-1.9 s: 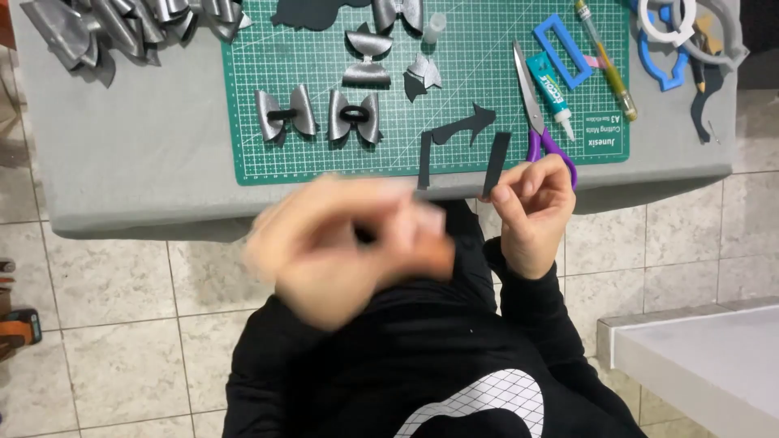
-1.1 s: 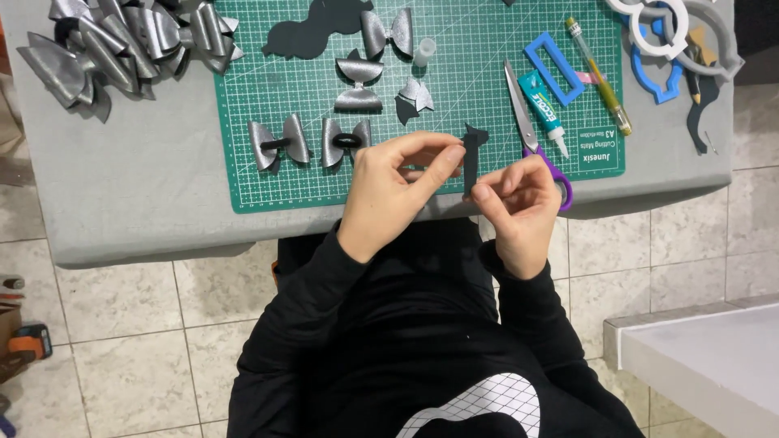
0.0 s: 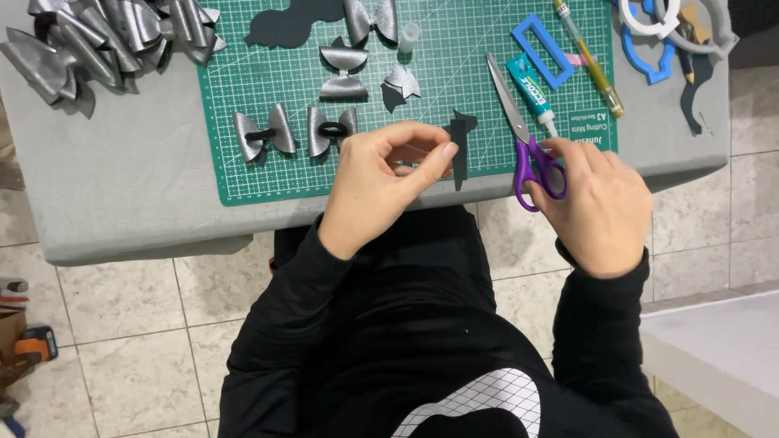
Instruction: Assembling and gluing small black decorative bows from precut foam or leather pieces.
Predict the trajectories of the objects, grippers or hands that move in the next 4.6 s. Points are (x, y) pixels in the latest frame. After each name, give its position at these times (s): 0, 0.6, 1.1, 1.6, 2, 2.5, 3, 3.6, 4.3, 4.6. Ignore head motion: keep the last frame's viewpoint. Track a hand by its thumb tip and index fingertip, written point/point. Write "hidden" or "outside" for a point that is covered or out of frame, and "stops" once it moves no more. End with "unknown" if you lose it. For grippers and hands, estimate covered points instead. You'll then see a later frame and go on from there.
small black strip: (459, 159) (466, 165) (467, 167) (469, 172) (471, 174) (471, 164) (477, 169) (467, 151) (474, 158) (475, 160)
purple-handled scissors: (523, 137) (542, 186) (466, 219) (465, 220) (465, 223) (466, 219) (543, 181) (469, 217) stops
left hand: (449, 152)/(450, 146) (459, 163)/(459, 154) (460, 168)/(458, 171) (461, 172)/(459, 173) (463, 174)/(461, 175) (463, 167)/(459, 162) (468, 176)/(467, 165) (459, 163)/(457, 155) (465, 169)/(463, 166) (469, 173)/(465, 167)
right hand: (530, 184)/(550, 147) (493, 221)/(512, 202) (442, 282)/(443, 234) (437, 282)/(443, 240) (436, 281)/(445, 244) (447, 280)/(447, 240) (478, 192)/(482, 184) (443, 275)/(451, 232) (437, 269)/(448, 237) (438, 268)/(450, 240)

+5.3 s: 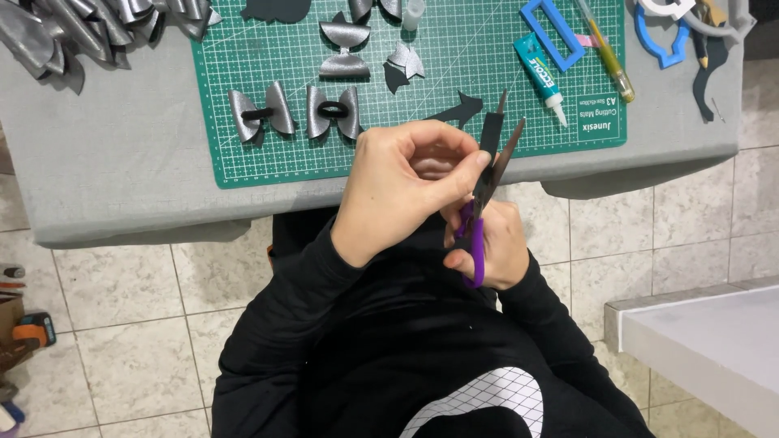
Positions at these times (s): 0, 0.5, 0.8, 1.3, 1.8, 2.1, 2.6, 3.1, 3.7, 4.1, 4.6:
small black strip: (489, 145) (490, 145) (490, 144) (484, 148) (489, 153) (490, 154) (489, 160) (491, 165) (483, 169) (446, 161) (392, 217)
purple-handled scissors: (477, 206) (479, 206) (479, 206) (476, 205) (478, 202) (478, 201) (478, 199) (480, 201) (523, 232) (551, 166) (540, 104)
left hand: (481, 159)/(479, 154) (481, 160)/(477, 154) (481, 158)/(477, 152) (478, 146)/(476, 136) (482, 151)/(480, 141) (483, 151)/(481, 141) (485, 145)/(482, 134) (487, 148)/(484, 138) (483, 144)/(483, 142) (438, 144)/(443, 136) (381, 206)/(385, 200)
right hand: (447, 262)/(457, 227) (444, 257)/(459, 230) (442, 254)/(462, 233) (438, 255)/(461, 232) (439, 250)/(459, 225) (437, 247)/(460, 225) (440, 247)/(458, 222) (439, 246)/(461, 224) (494, 281)/(490, 253) (502, 210)/(533, 173) (552, 147)/(555, 129)

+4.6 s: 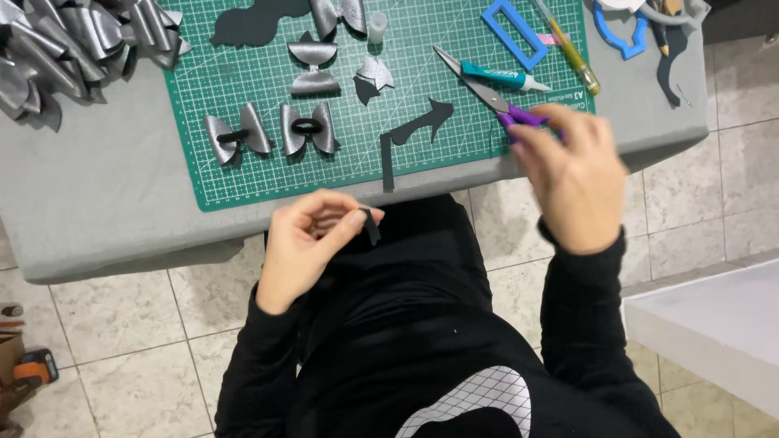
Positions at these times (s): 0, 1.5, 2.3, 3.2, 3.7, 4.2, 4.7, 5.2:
small black strip: (371, 226) (395, 211) (397, 217) (399, 220) (401, 220) (394, 216) (394, 225) (397, 182)
purple-handled scissors: (503, 108) (480, 124) stops
teal glue tube: (502, 77) (470, 175) (460, 184) (462, 186) (463, 185) (481, 80) (497, 82) (497, 82)
left hand: (360, 216)/(364, 211) (383, 200)/(385, 193) (384, 207)/(385, 197) (385, 210)/(387, 200) (385, 209)/(388, 201) (380, 212)/(381, 200) (380, 229)/(374, 215) (318, 170)/(303, 134)
right hand: (520, 148)/(520, 130) (509, 165)/(508, 159) (493, 179)/(496, 167) (495, 176)/(496, 167) (496, 177)/(501, 168) (506, 62)/(510, 53) (406, 202)/(395, 194) (411, 207)/(413, 197)

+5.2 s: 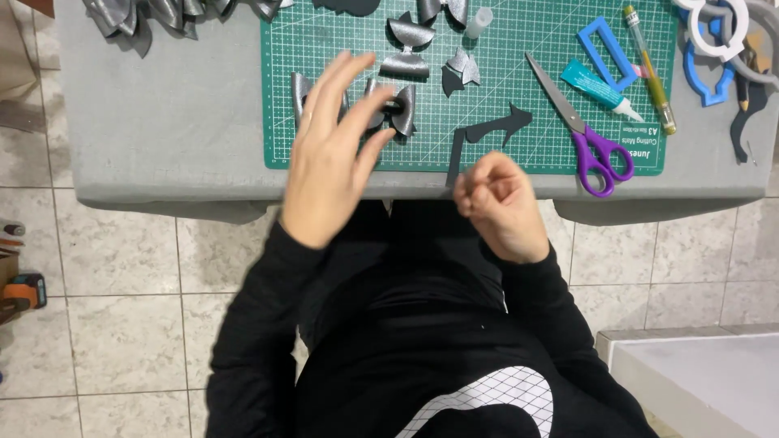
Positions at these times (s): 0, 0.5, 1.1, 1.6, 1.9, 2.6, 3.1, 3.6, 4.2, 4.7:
small black strip: (470, 168) (478, 130) (506, 111) (497, 104) (534, 134) (487, 151) hidden hidden hidden hidden
silver bow with black hair tie: (391, 107) (416, 123) (463, 148) (465, 148) (469, 143) (477, 145) (481, 146) (486, 146) (497, 146) (495, 147)
left hand: (396, 141)/(395, 101) (410, 133)/(403, 111) (448, 163)/(451, 135) (454, 154)/(453, 138) (453, 143)/(466, 130) (455, 152)/(470, 138) (460, 156)/(472, 136) (468, 153)/(470, 139) (476, 153)/(478, 132) (474, 153)/(479, 133)
right hand: (476, 196)/(476, 187) (478, 161)/(486, 139) (491, 142)/(516, 103) (482, 141)/(502, 101) (537, 135)/(559, 131) (493, 159)/(531, 151) (488, 157)/(531, 154) (492, 157)/(534, 158) (497, 159)/(536, 160) (504, 160)/(542, 156)

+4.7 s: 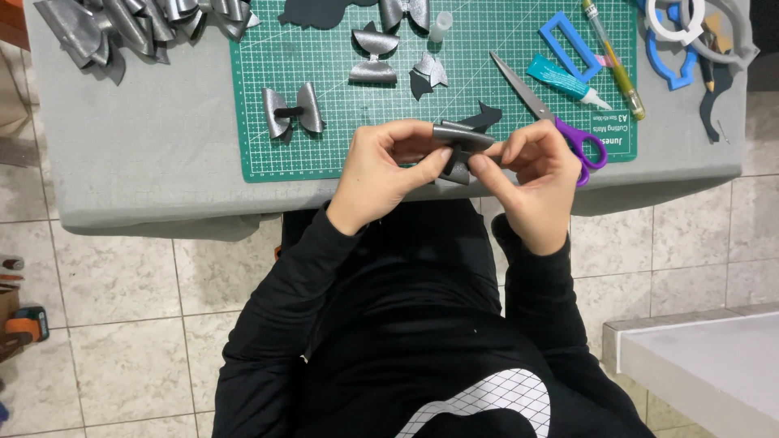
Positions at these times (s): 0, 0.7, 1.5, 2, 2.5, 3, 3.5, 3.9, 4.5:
small black strip: hidden hidden (456, 157) (462, 176) (454, 195) (456, 215) hidden hidden hidden
silver bow with black hair tie: (460, 150) (466, 155) (481, 185) (486, 203) (477, 218) (474, 223) (478, 225) (472, 224) (490, 230)
left hand: (446, 155)/(450, 136) (449, 169)/(452, 139) (456, 190)/(462, 169) (461, 198)/(471, 183) (457, 210)/(464, 204) (451, 211)/(452, 223) (452, 239)/(469, 241) (448, 231)/(472, 236) (473, 214)/(480, 199)
right hand: (476, 160)/(512, 154) (474, 155)/(501, 145) (490, 186)/(485, 168) (480, 188)/(484, 177) (479, 191)/(482, 191) (481, 218)/(480, 220) (491, 225)/(489, 233) (489, 229)/(483, 230) (501, 214)/(500, 219)

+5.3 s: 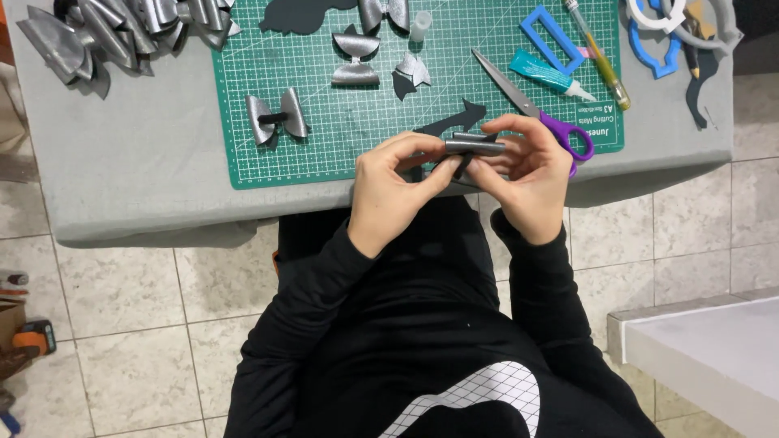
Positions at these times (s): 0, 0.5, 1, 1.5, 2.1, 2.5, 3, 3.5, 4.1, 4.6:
left hand: (453, 163)/(447, 147) (450, 163)/(447, 149) (455, 167)/(453, 152) (462, 195)/(460, 148) (465, 201)/(462, 146) (461, 191)/(463, 156) (459, 148)/(461, 143) (461, 153)/(459, 136) (461, 159)/(460, 142) (458, 158)/(466, 142)
right hand: (470, 164)/(491, 124) (467, 155)/(501, 123) (468, 159)/(511, 131) (466, 165)/(511, 130) (475, 165)/(515, 125) (479, 158)/(515, 124) (473, 164)/(514, 131) (479, 164)/(520, 136) (478, 161)/(522, 133) (482, 154)/(528, 135)

